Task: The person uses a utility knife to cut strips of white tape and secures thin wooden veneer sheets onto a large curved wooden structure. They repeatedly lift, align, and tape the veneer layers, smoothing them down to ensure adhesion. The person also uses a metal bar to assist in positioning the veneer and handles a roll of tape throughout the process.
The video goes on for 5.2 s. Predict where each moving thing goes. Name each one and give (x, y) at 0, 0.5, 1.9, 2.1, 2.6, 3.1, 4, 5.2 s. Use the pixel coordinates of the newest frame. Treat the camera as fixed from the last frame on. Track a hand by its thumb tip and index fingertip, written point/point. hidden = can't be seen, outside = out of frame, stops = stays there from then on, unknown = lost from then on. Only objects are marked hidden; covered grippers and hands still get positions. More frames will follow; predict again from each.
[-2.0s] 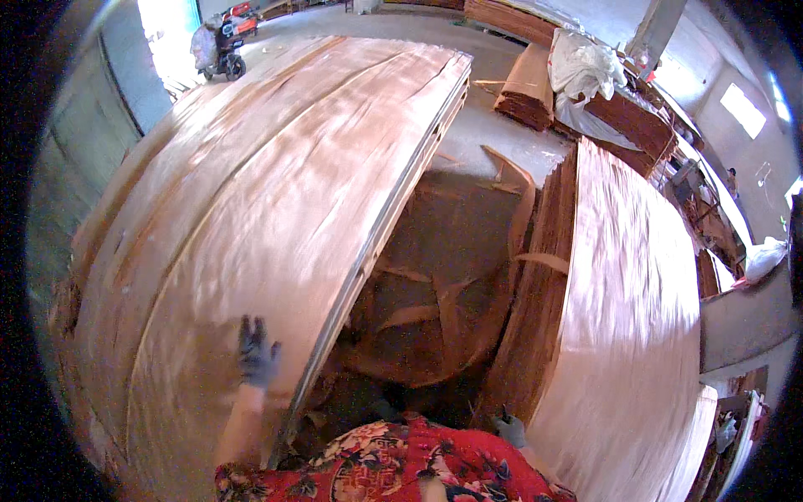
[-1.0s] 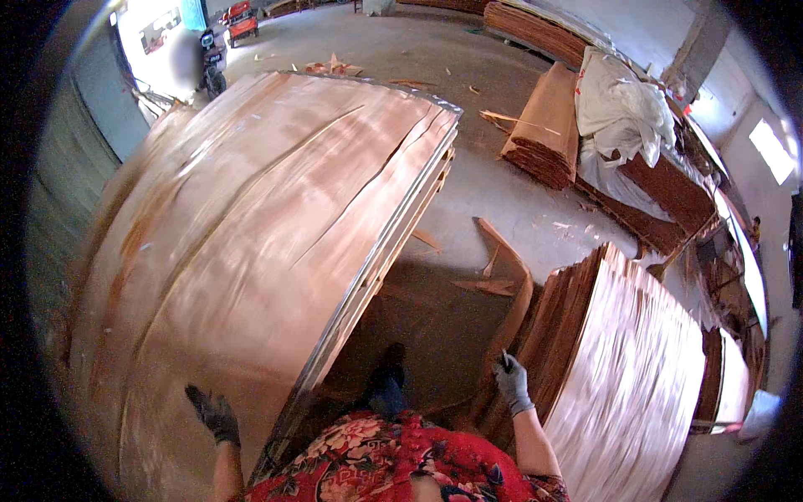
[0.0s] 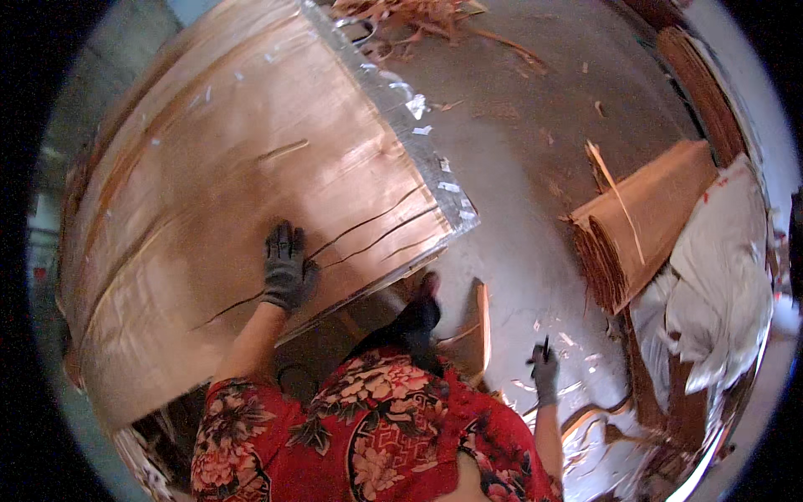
black utility knife: (546, 348) (355, 130) (327, 127) stops
white tape strip: hidden hidden (409, 95) (421, 61) (430, 50) (383, 52) (351, 35) (459, 74)
left hand: (307, 264)/(295, 231) (303, 274)/(287, 241) (439, 94)/(405, 83) (435, 67)/(421, 63) (419, 64)/(390, 55) (390, 48)/(388, 55) (353, 54)/(353, 62) (452, 89)/(455, 101)
right hand: (533, 347)/(531, 349) (365, 152)/(351, 135) (423, 86)/(419, 90) (433, 53)/(432, 57) (418, 31)/(413, 34) (390, 50)/(379, 57) (375, 38)/(357, 36) (442, 67)/(442, 74)

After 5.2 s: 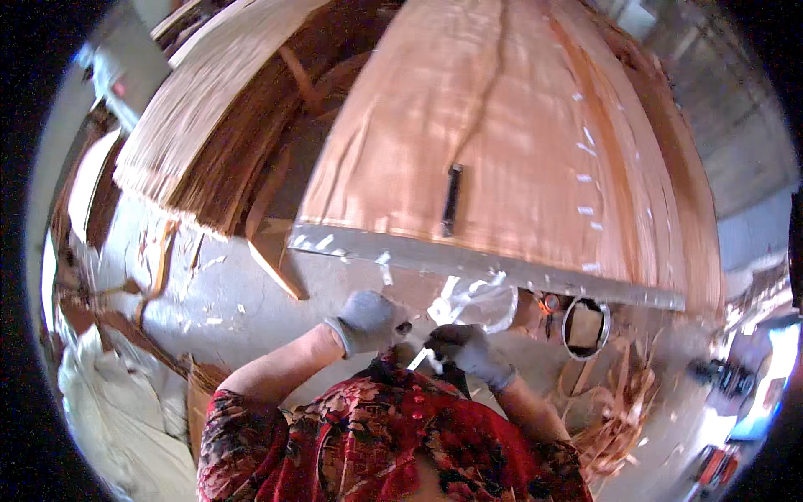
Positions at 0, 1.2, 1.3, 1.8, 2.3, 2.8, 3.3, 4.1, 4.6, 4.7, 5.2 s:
white tape strip: (420, 355) (392, 202) (396, 180) (412, 143) (418, 147) (416, 149) (420, 141) (397, 116) (428, 135) (431, 139) (370, 149)
left hand: (404, 326)/(392, 322) (363, 169)/(357, 174) (351, 140)/(348, 142) (371, 112)/(349, 86) (377, 108)/(372, 84) (374, 104)/(372, 81) (379, 103)/(372, 79) (381, 109)/(381, 90) (337, 166)/(316, 135) (346, 163)/(325, 133) (359, 156)/(349, 132)
right hand: (442, 346)/(436, 342) (374, 171)/(373, 180) (386, 130)/(383, 140) (398, 99)/(404, 106) (398, 101)/(404, 105) (398, 100)/(404, 105) (401, 100)/(412, 104) (409, 85)/(415, 96) (368, 140)/(381, 147) (366, 142)/(379, 147) (384, 144)/(393, 144)

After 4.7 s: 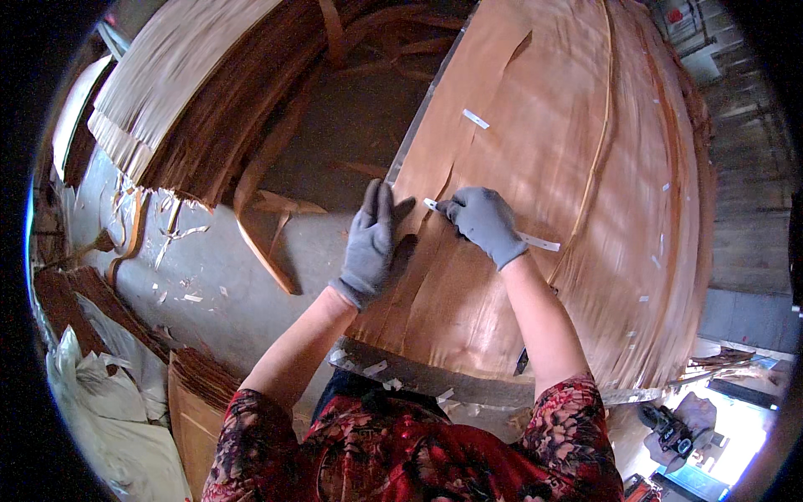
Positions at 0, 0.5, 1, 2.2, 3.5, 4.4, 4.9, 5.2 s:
white tape strip: (537, 241) (443, 208) (446, 209) (427, 296) hidden (398, 266) (449, 273) (484, 277)
left hand: (410, 237)/(389, 186) (433, 232)/(426, 188) (449, 258)/(428, 193) (476, 179)/(462, 131) (445, 272)/(446, 240) (377, 301)/(369, 258) (400, 229)/(383, 189) (432, 266)/(420, 216)
right hand: (444, 204)/(458, 215) (466, 211)/(475, 209) (457, 208)/(467, 218) (443, 302)/(445, 305) (443, 330)/(454, 332) (403, 265)/(420, 259) (404, 281)/(414, 283) (487, 287)/(481, 297)

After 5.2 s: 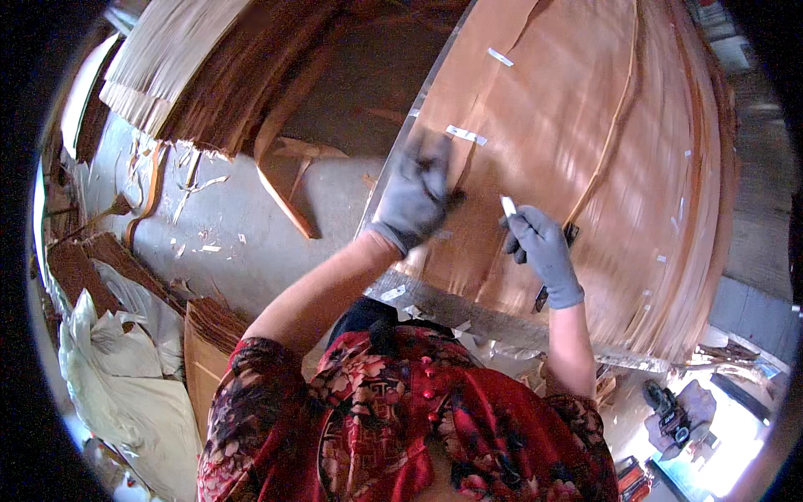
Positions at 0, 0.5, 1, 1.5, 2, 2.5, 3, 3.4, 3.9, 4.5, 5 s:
white tape strip: (508, 206) (502, 244) (514, 226) (527, 151) (533, 79) (554, 26) (537, 12) (541, 20) hidden hidden outside
left hand: (456, 194)/(446, 143) (460, 249)/(473, 194) (460, 240)/(469, 180) (266, 154)/(279, 115) (304, 50)/(325, 31) (483, 10)/outside (501, 17)/(522, 12) (541, 1)/outside (558, 34)/(576, 26) (559, 24)/(579, 12) (538, 7)/(553, 4)
right hand: (510, 215)/(504, 227) (507, 253)/(495, 257) (518, 228)/(507, 243) (538, 250)/(524, 257) (536, 80)/(529, 90) (556, 28)/(550, 35) (541, 12)/(540, 26) (546, 24)/(545, 35) (531, 23)/(528, 27) (516, 28)/(510, 33) outside

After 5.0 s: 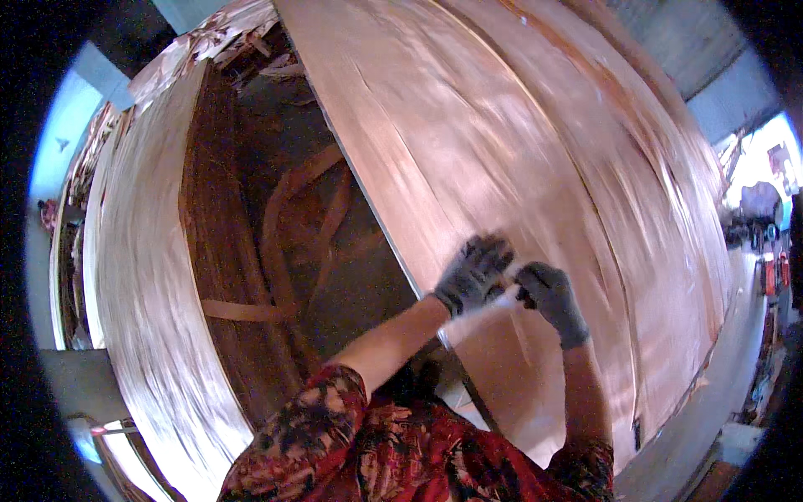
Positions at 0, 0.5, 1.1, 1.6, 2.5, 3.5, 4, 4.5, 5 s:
black utility knife: (637, 433) (637, 433) (637, 433) (637, 433) (635, 412) (584, 265) (419, 79) (318, 20) (361, 27)
white tape strip: (512, 291) (467, 199) (500, 337) (492, 289) hidden hidden hidden hidden hidden
left hand: (508, 284)/(511, 254) (504, 292)/(509, 254) (489, 283)/(496, 246) (403, 275)/(416, 251) (269, 374)/(266, 365) (261, 349)/(265, 350) (220, 273)/(223, 272) (218, 282)/(221, 285) (193, 138)/(192, 140)
right hand: (522, 272)/(520, 281) (471, 207)/(479, 213) (509, 340)/(522, 348) (472, 313)/(506, 280) (645, 386)/(647, 383) (582, 264)/(584, 265) (447, 98)/(451, 97) (344, 33)/(348, 36) (372, 41)/(379, 43)

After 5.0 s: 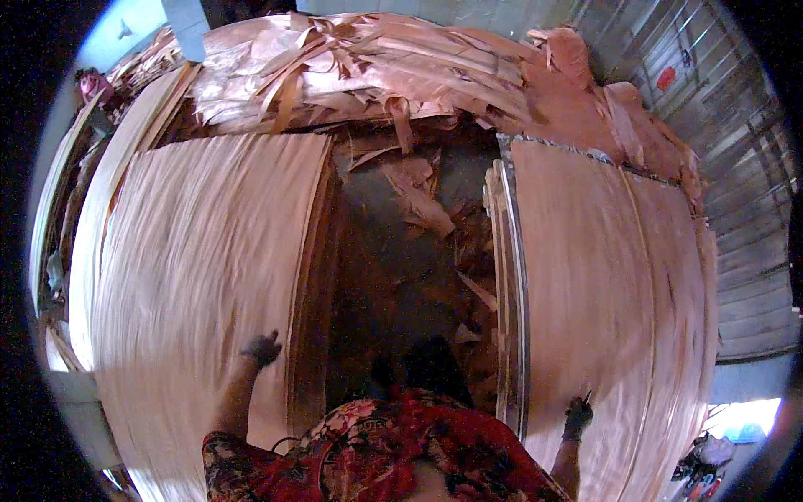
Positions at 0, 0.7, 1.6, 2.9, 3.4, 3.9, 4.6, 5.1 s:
black utility knife: (586, 399) (562, 172) (561, 203) (620, 197) (600, 181) (619, 202) (634, 181) (634, 181)
left hand: (279, 349)/(273, 334) (302, 197)/(300, 195) (410, 87)/(409, 89) (647, 175)/(659, 183) (651, 173)/(659, 183) (652, 175)/(661, 185) (648, 184)/(660, 196) (654, 181)/(664, 190)
right hand: (576, 395)/(577, 394) (559, 183)/(561, 193) (560, 208)/(559, 215) (615, 194)/(618, 202) (604, 182)/(600, 192) (616, 196)/(615, 204) (609, 161)/(605, 170) (653, 173)/(657, 181)

